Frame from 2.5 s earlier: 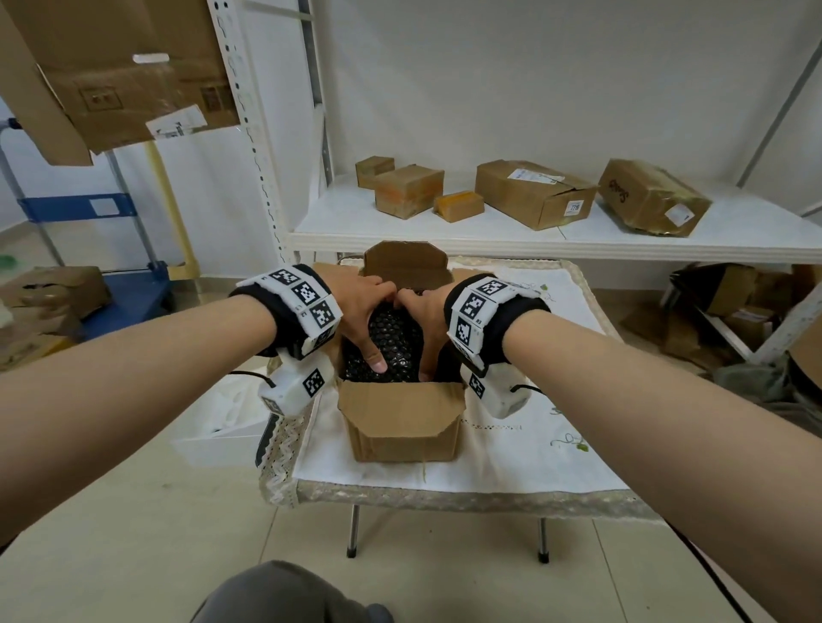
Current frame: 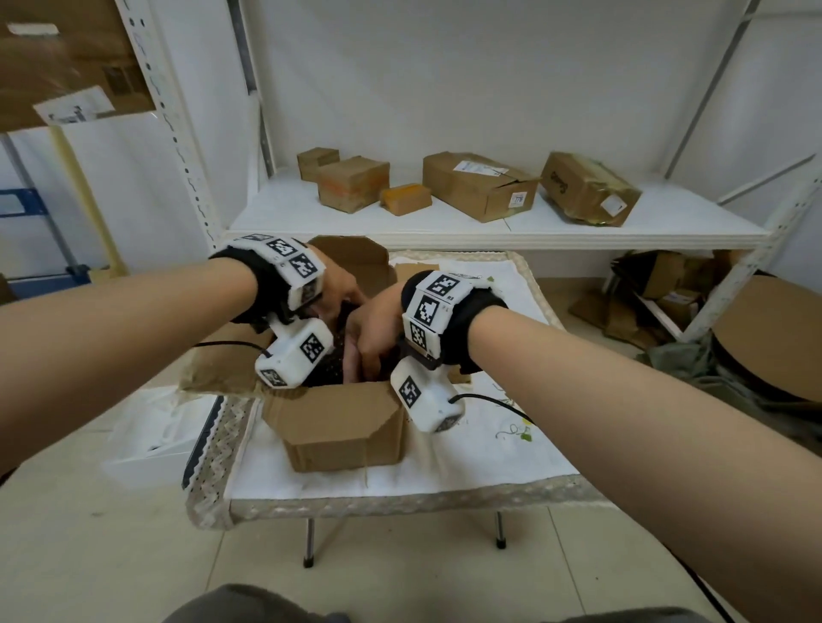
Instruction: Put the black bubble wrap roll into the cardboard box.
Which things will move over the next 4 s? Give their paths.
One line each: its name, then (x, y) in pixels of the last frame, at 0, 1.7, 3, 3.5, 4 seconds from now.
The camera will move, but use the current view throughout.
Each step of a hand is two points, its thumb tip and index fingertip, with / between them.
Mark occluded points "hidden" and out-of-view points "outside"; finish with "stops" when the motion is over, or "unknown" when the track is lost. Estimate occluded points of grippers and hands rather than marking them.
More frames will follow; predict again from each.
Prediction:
black bubble wrap roll: (339, 352) (333, 352) (330, 344) (325, 345) (327, 339)
left hand: (326, 341)/(356, 327) (301, 381)/(341, 311) (305, 380)/(334, 305) (316, 387)/(321, 311) (309, 378)/(301, 329)
right hand: (368, 368)/(350, 374) (352, 365)/(353, 332) (352, 388)/(348, 301) (351, 377)/(345, 302) (343, 387)/(352, 318)

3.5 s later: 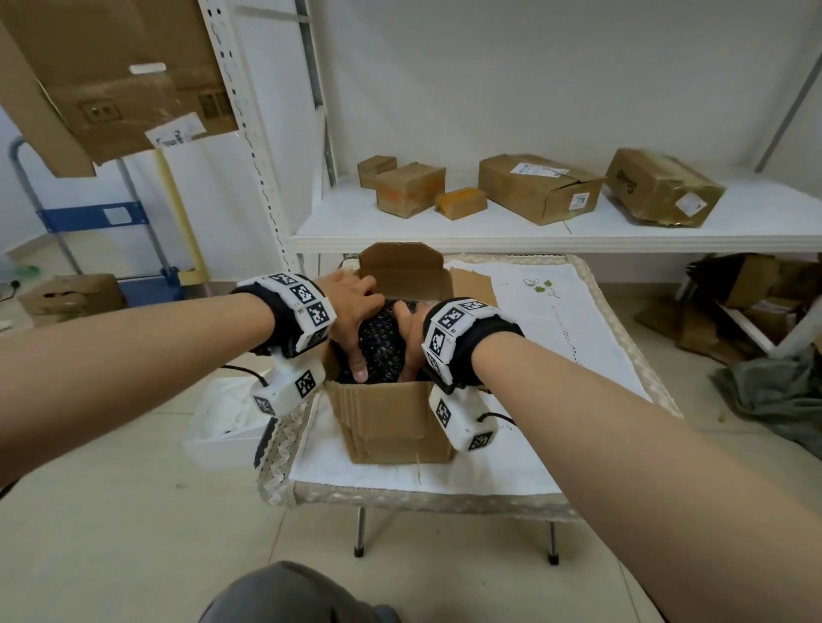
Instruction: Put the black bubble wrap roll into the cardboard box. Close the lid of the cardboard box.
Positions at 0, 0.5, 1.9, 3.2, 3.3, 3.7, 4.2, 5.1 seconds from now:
black bubble wrap roll: (381, 344) (383, 338) (394, 318) (378, 318) (381, 323) (381, 323) hidden hidden
brown cardboard box with flaps: (393, 388) (393, 388) (400, 374) (399, 371) (401, 370) (401, 372) (402, 369) (489, 352)
left hand: (373, 383)/(378, 312) (367, 374)/(361, 328) (397, 302)/(384, 220) (395, 339)/(358, 282) (360, 325)/(317, 290) (370, 260)/(369, 268) (384, 319)/(357, 343) (473, 306)/(454, 320)
right hand: (405, 375)/(401, 303) (398, 384)/(408, 319) (398, 359)/(391, 356) (405, 340)/(408, 318) (407, 340)/(409, 318) (408, 342)/(409, 320) (415, 332)/(451, 314) (511, 299)/(513, 309)

